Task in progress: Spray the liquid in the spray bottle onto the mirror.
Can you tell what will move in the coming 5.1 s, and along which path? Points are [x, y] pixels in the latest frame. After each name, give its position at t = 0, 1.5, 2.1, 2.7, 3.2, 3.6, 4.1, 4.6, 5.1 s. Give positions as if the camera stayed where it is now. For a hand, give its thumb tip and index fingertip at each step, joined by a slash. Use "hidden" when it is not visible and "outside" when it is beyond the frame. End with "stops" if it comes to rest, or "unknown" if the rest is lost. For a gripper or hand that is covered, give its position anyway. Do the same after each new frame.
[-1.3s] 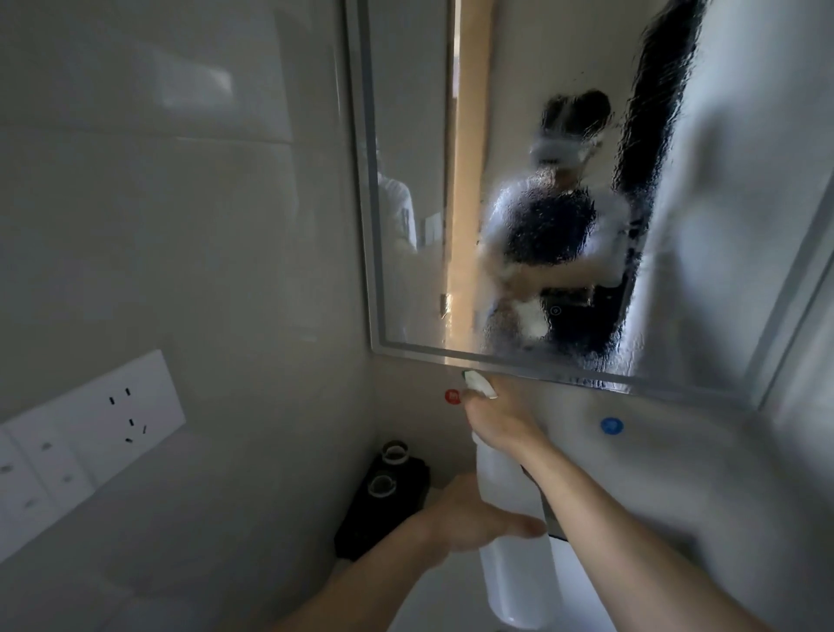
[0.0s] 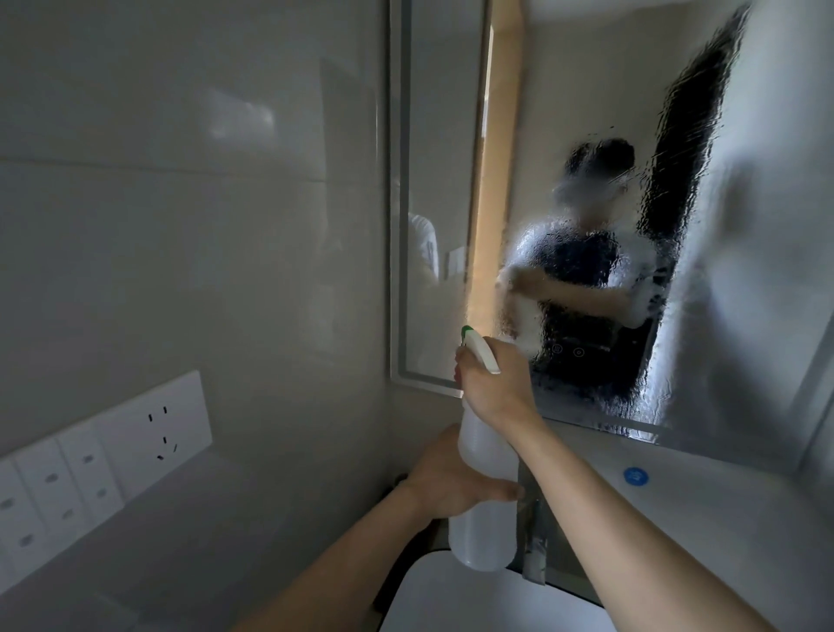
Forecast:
white spray bottle with green nozzle: [486, 463] [491, 378] [494, 340] [465, 297] [460, 264] [462, 226] [475, 195] [511, 184] [617, 203]
left hand: [523, 494]/[504, 449] [528, 408]/[512, 359] [539, 366]/[520, 323] [507, 316]/[485, 283] [505, 280]/[479, 249] [516, 240]/[486, 209] [531, 210]/[503, 175] [570, 194]/[531, 165] [693, 213]/[651, 171]
right hand: [464, 349]/[471, 378] [487, 256]/[486, 286] [479, 217]/[491, 245] [460, 165]/[466, 187] [460, 122]/[458, 150] [458, 73]/[458, 105] [478, 21]/[479, 72] outside/[510, 38] [633, 23]/[627, 61]

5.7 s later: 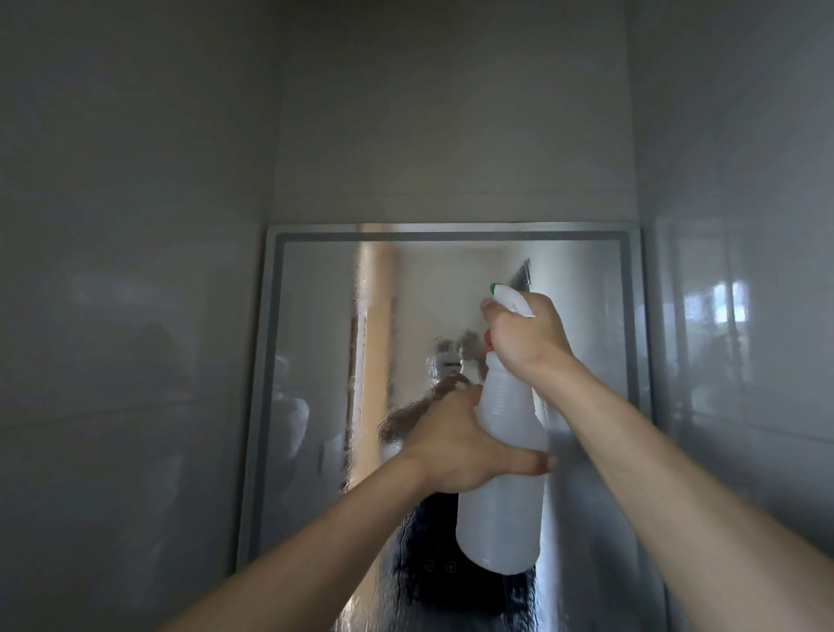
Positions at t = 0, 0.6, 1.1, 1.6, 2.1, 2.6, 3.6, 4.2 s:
white spray bottle with green nozzle: [506, 439] [522, 436] [492, 463] [373, 492] [355, 541] [398, 576] [625, 540] [677, 478]
left hand: [552, 465]/[520, 421] [557, 469]/[538, 413] [538, 488]/[511, 432] [420, 518]/[396, 455] [405, 565]/[374, 518] [449, 610]/[415, 554] [695, 594]/[635, 515] [761, 525]/[690, 451]
right hand: [489, 302]/[496, 315] [529, 302]/[536, 329] [473, 323]/[483, 352] [377, 353]/[381, 383] [360, 406]/[368, 426] [408, 440]/[406, 466] [621, 403]/[608, 409] [683, 331]/[664, 345]

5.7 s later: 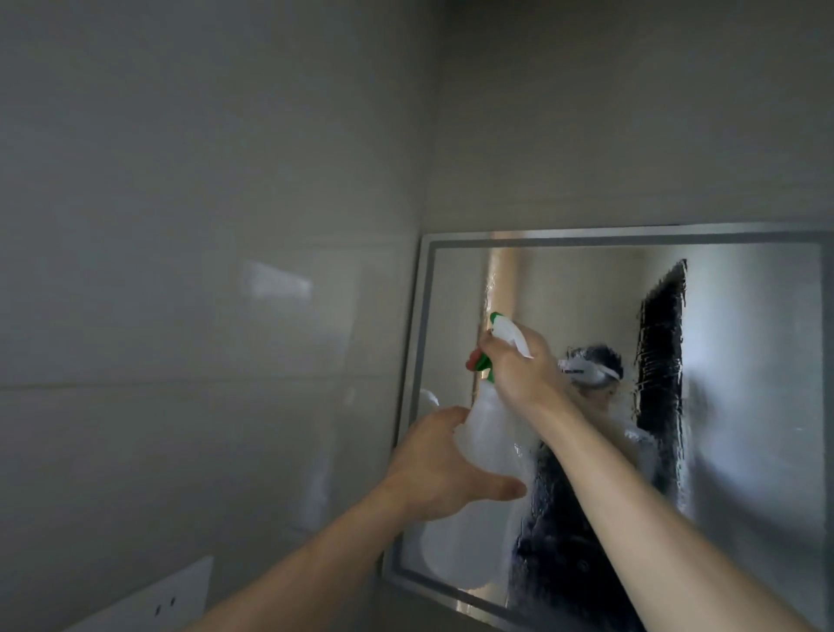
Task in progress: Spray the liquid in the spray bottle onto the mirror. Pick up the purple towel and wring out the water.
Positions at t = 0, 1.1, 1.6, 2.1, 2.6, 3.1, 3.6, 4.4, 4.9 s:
white spray bottle with green nozzle: [481, 460] [599, 566] outside outside outside outside outside stops
left hand: [530, 490]/[481, 421] [658, 616]/[614, 547] outside outside outside outside outside outside outside
right hand: [489, 338]/[476, 358] [599, 429]/[603, 461] [787, 577]/[781, 617] outside outside outside outside outside outside

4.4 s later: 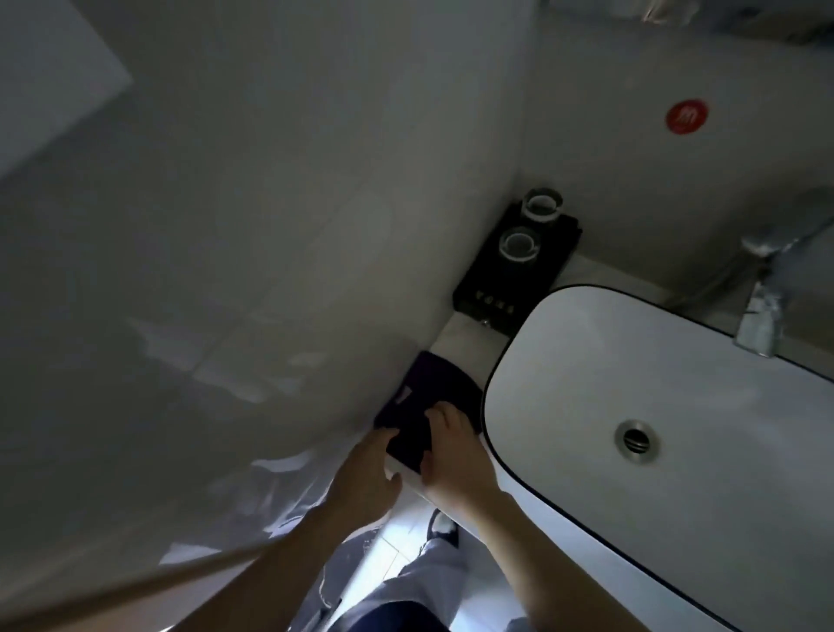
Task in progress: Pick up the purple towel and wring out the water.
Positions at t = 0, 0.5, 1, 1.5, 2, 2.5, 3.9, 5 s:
purple towel: [427, 401] [429, 399] [472, 398] outside outside outside [830, 389] hidden
left hand: [397, 473]/[393, 427] [400, 461]/[410, 427] [451, 333]/[464, 333] outside outside outside outside unknown
right hand: [413, 452]/[427, 410] [423, 445]/[422, 420] [523, 324]/[510, 356] outside outside outside outside unknown

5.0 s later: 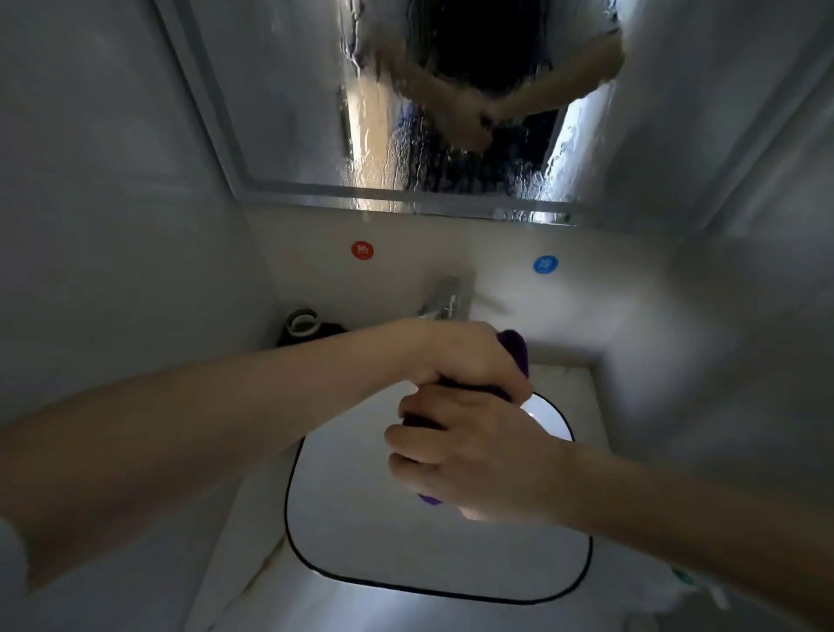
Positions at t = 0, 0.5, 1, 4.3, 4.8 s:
purple towel: hidden hidden [480, 432] [456, 356] [456, 337]

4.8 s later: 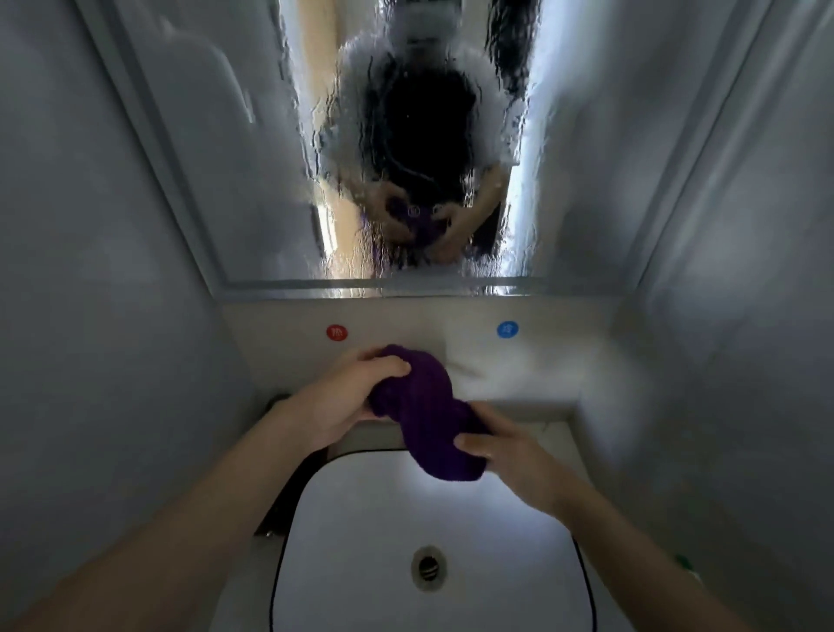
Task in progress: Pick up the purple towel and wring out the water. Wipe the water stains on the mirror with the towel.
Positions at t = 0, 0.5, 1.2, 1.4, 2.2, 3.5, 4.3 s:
purple towel: [429, 413] [459, 342] [488, 298] [513, 314] [651, 206] [612, 67] outside
left hand: [411, 372]/[414, 360] [386, 331]/[396, 326] [531, 175]/[538, 168] [581, 161]/[587, 166] [598, 110]/[614, 111] outside outside
right hand: [449, 440]/[438, 410] [518, 277]/[503, 270] [549, 257]/[554, 231] [560, 237]/[570, 222] [718, 53]/[754, 22] outside outside

